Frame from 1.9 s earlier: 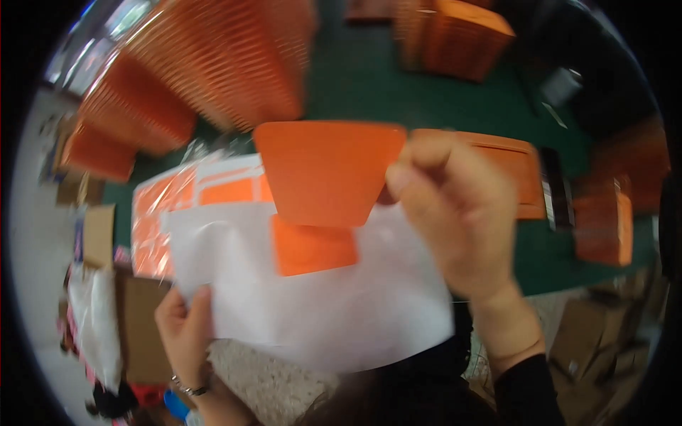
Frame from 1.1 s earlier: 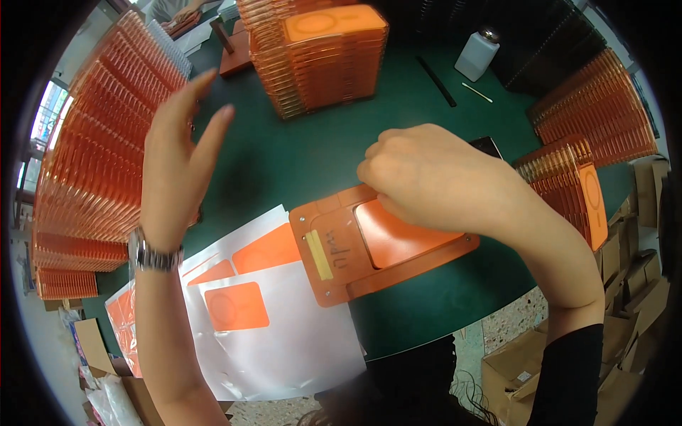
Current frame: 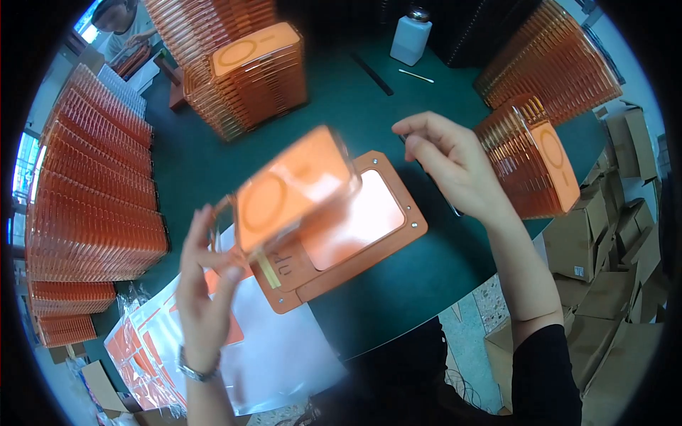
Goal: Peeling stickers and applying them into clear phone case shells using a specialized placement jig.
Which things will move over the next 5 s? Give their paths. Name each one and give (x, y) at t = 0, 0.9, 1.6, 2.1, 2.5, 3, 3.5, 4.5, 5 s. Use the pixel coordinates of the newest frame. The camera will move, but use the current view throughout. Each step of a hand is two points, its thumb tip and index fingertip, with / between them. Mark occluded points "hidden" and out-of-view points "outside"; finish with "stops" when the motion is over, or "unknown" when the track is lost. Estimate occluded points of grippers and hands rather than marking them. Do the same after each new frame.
orange sticker: (355, 222) hidden hidden (542, 165) (566, 231) (576, 235) (587, 236) hidden hidden
clear phone case with orange panel: (283, 196) (329, 222) (338, 223) (535, 130) (567, 199) (580, 202) (595, 202) (554, 146) (556, 153)
left hand: (234, 261)/(231, 257) (284, 282)/(234, 234) (299, 288)/(255, 220) (262, 337)/(172, 277) (306, 363)/(286, 333) unknown
right hand: (412, 142)/(396, 133) (373, 158)/(384, 177) (392, 240)/(364, 161) (604, 200)/(477, 125) (626, 263)/(532, 184) (632, 276)/(544, 185) (641, 285)/(526, 174) (545, 172)/(566, 152) (558, 189)/(567, 152)

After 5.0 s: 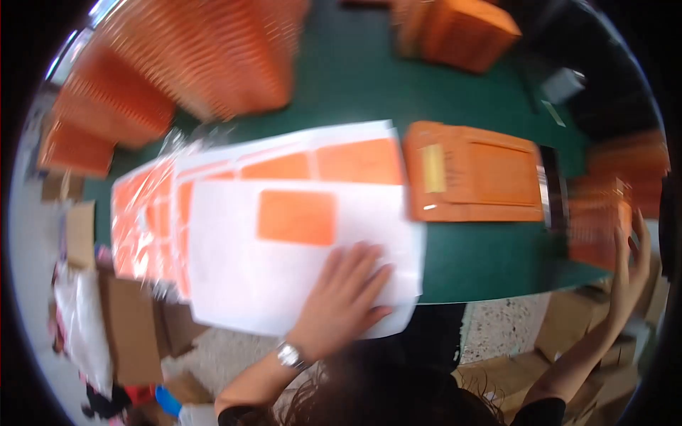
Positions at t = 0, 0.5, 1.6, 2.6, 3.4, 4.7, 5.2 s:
orange sticker: (297, 217) (297, 217) (271, 229) (480, 173) (484, 175) hidden hidden
clear phone case with orange panel: (482, 14) (482, 14) (482, 14) (482, 14) (494, 59) (465, 172) (467, 174)
left hand: (380, 309)/(380, 267) (358, 315)/(350, 288) (358, 313)/(351, 288) (385, 24)/(379, 2) (380, 61)/(372, 60) (403, 211)/(392, 135) (413, 206)/(417, 133)
right hand: (607, 232)/(618, 212) (344, 259)/(330, 242) (315, 238)/(311, 230) (513, 155)/(518, 157) (537, 155)/(530, 143) (495, 210)/(500, 146) (466, 209)/(464, 139)

